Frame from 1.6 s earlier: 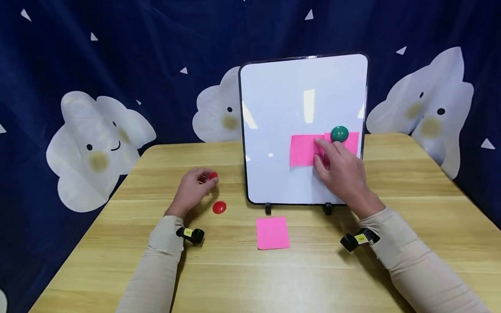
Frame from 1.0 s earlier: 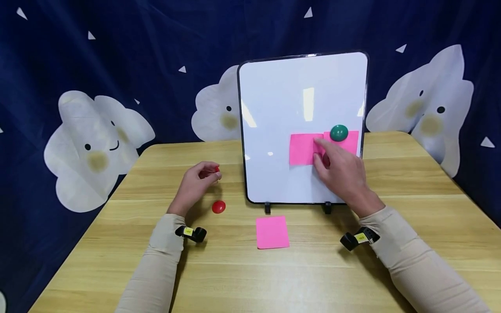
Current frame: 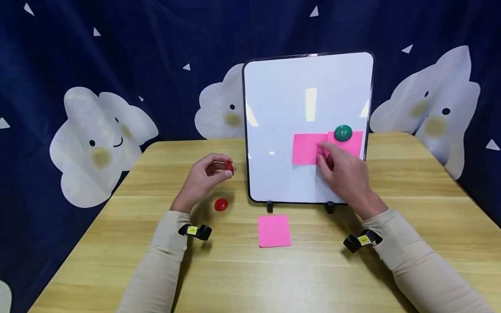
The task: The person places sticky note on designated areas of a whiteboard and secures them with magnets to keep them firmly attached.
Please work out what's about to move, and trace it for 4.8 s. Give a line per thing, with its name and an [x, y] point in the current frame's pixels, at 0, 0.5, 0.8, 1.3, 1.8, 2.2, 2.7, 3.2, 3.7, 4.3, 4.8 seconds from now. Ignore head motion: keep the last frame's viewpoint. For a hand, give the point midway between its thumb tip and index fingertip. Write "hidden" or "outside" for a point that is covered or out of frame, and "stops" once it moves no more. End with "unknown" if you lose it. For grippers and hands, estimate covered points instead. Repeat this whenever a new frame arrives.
round red magnet: [230, 167] [246, 158] [259, 153] [276, 146] [290, 144] [295, 139] [304, 139] [309, 137] [312, 137] stops
left hand: [229, 167] [246, 159] [261, 153] [278, 146] [289, 152] [292, 149] [301, 148] [305, 144] [311, 144] stops

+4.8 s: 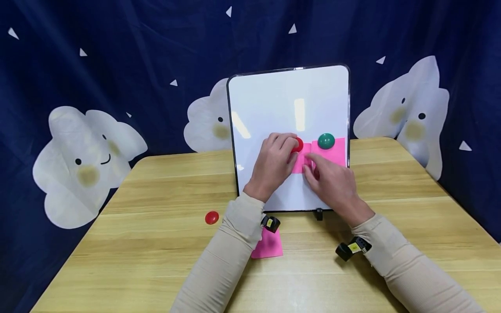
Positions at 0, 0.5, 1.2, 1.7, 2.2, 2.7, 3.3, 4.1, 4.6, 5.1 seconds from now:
left hand: [297, 150] [298, 148] [296, 151] [286, 163] [267, 184] [242, 196] [222, 193] [215, 203] [213, 208] [212, 210]
right hand: [304, 162] [304, 162] [304, 163] [297, 168] [281, 185] [268, 211] [265, 230] [268, 235] [270, 234] [270, 232]

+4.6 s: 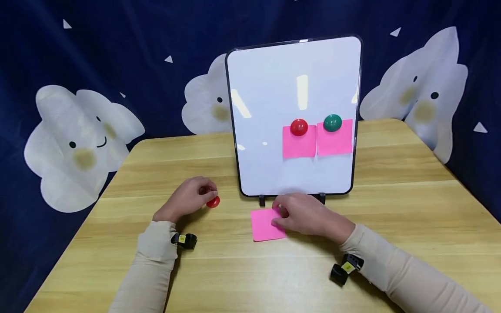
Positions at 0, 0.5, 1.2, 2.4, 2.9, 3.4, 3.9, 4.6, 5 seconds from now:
pink sticky note: [268, 224] [267, 222] [269, 220] [269, 217] [269, 217] [268, 216] [265, 214] [265, 206] [267, 194]
right hand: [272, 220] [273, 218] [272, 215] [271, 214] [269, 211] [270, 210] [268, 208] [269, 204] [273, 194]

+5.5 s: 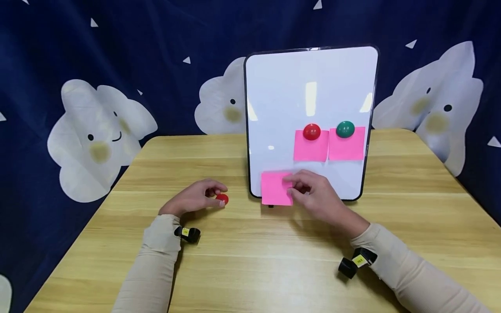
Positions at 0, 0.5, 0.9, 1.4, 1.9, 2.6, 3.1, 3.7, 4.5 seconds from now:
round red magnet: [222, 199] [222, 199] [222, 199] [222, 199] [222, 199] [222, 199] [222, 199] [222, 198] [225, 187]
pink sticky note: [277, 188] [277, 171] [277, 159] [275, 150] [276, 147] stops
right hand: [284, 189] [285, 170] [285, 158] [283, 150] stops

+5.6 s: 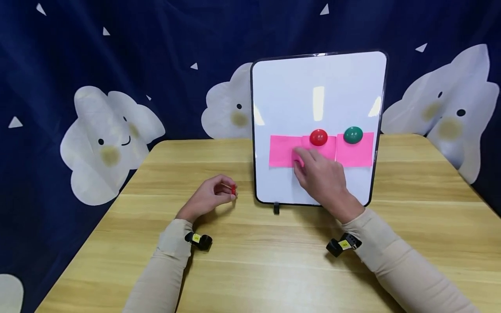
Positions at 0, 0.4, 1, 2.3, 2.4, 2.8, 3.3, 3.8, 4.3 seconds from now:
round red magnet: [233, 190] [235, 187] [234, 182] [239, 173] [240, 172] [241, 169] [243, 166] [251, 156] [261, 145]
left hand: [233, 192] [234, 189] [233, 184] [237, 173] [238, 172] [240, 169] [242, 167] [250, 157] [261, 145]

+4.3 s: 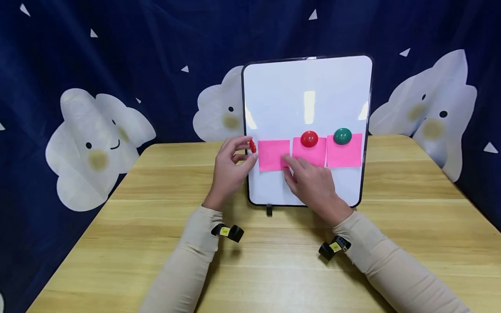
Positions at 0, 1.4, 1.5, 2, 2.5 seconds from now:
round red magnet: [253, 146] [272, 142] stops
left hand: [253, 147] [274, 142] stops

